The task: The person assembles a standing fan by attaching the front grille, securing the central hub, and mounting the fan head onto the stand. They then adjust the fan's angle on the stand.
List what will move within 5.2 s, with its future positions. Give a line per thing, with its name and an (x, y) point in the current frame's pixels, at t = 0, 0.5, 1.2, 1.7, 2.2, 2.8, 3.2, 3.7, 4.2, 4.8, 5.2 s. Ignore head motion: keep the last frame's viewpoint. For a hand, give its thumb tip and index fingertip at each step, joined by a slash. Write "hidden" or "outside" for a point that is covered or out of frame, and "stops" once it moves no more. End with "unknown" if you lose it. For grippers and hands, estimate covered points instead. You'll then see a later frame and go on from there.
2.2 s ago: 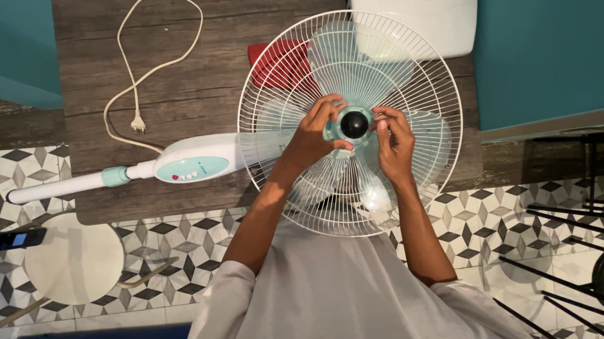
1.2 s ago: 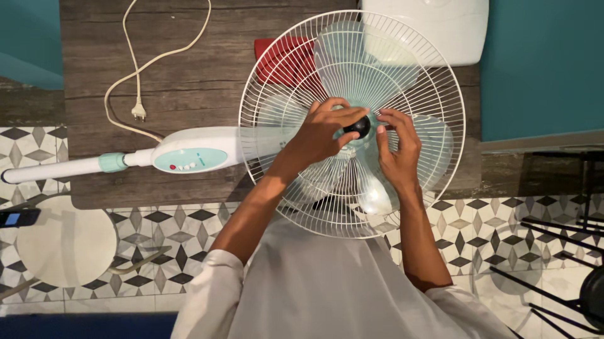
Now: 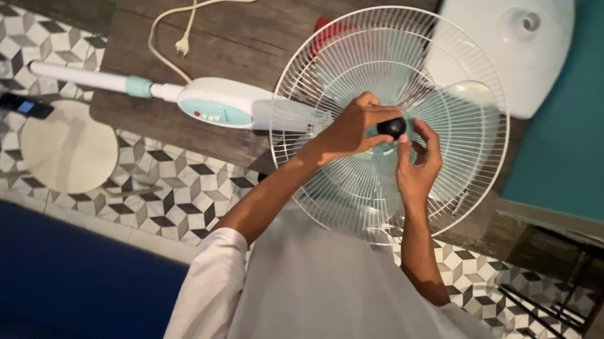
black fan hub knob: (393, 127) (396, 124) (394, 122) (387, 120) (392, 125) (386, 127) (389, 140) (392, 145) (399, 141) (394, 128) (395, 141)
left hand: (391, 145)/(400, 116) (399, 139)/(396, 115) (391, 139)/(402, 115) (384, 137)/(398, 110) (385, 144)/(398, 115) (379, 146)/(401, 117) (380, 160)/(399, 133) (379, 164)/(401, 137) (390, 160)/(404, 132) (390, 147)/(397, 120) (382, 163)/(404, 135)
right hand: (404, 136)/(416, 122) (392, 141)/(416, 122) (399, 136)/(425, 118) (391, 134)/(420, 114) (390, 141)/(420, 124) (412, 129)/(426, 112) (406, 155)/(415, 150) (374, 176)/(404, 166) (368, 179)/(403, 167) (436, 153)/(458, 132) (447, 139)/(463, 125)

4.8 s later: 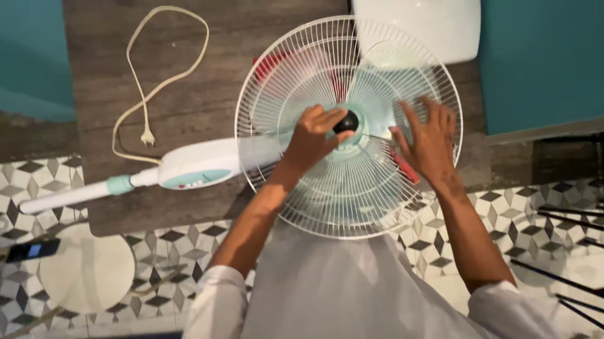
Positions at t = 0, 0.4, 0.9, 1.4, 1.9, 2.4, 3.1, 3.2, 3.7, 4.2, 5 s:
white and mint standing fan: (286, 144) (285, 145) (290, 138) (289, 141) (291, 142) (294, 144) (290, 138) (288, 137) (294, 134) (298, 132) (302, 146)
left hand: (353, 140)/(348, 114) (352, 156)/(359, 124) (358, 147)/(357, 117) (360, 141)/(351, 117) (361, 138)/(348, 116) (267, 136)/(258, 121) (245, 164)/(242, 133) (247, 161)/(242, 130) (245, 169)/(241, 132) (244, 175)/(246, 135) (265, 184)/(262, 157)
right hand: (396, 127)/(404, 101) (398, 111)/(405, 94) (399, 114)/(411, 104) (396, 113)/(407, 105) (396, 113)/(405, 103) (403, 113)/(411, 100) (401, 135)/(411, 124) (405, 145)/(413, 136) (367, 149)/(373, 146) (347, 122)/(354, 119) (344, 107)/(353, 104)

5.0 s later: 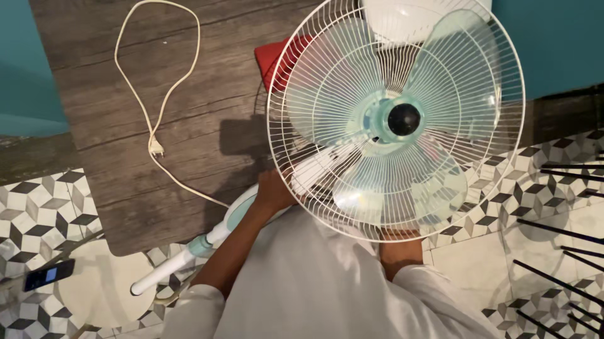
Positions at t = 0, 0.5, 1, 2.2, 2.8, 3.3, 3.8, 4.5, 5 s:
white and mint standing fan: (340, 153) (331, 129) (329, 96) outside outside outside hidden hidden hidden
left hand: (306, 196)/(297, 169) (308, 179)/(300, 159) (309, 152)/(299, 131) (422, 39)/outside outside outside outside unknown
right hand: (380, 108)/(386, 103) (382, 95)/(389, 88) (394, 76)/(402, 66) outside unknown

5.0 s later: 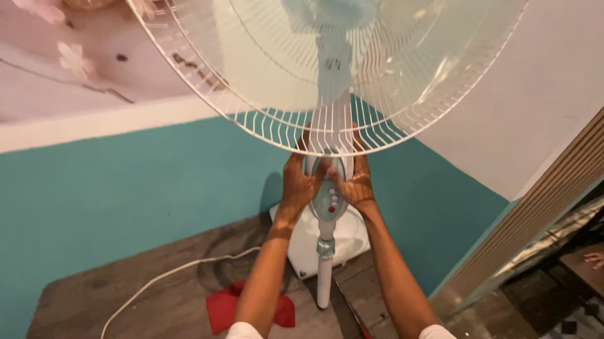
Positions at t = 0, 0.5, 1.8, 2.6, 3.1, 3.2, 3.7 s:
white and mint standing fan: (332, 75) (335, 85) (325, 27) (324, 28) (319, 61) (320, 61) (322, 66)
left hand: (328, 161)/(310, 136) (321, 170)/(306, 146) (320, 67)/(298, 40) (318, 75)/(298, 54) (313, 75)/(294, 52) (313, 73)/(294, 50) (314, 68)/(293, 43)
right hand: (327, 170)/(354, 134) (337, 165)/(351, 139) (336, 60)/(351, 28) (333, 69)/(346, 41) (328, 68)/(342, 40) (328, 66)/(344, 38) (334, 60)/(351, 33)

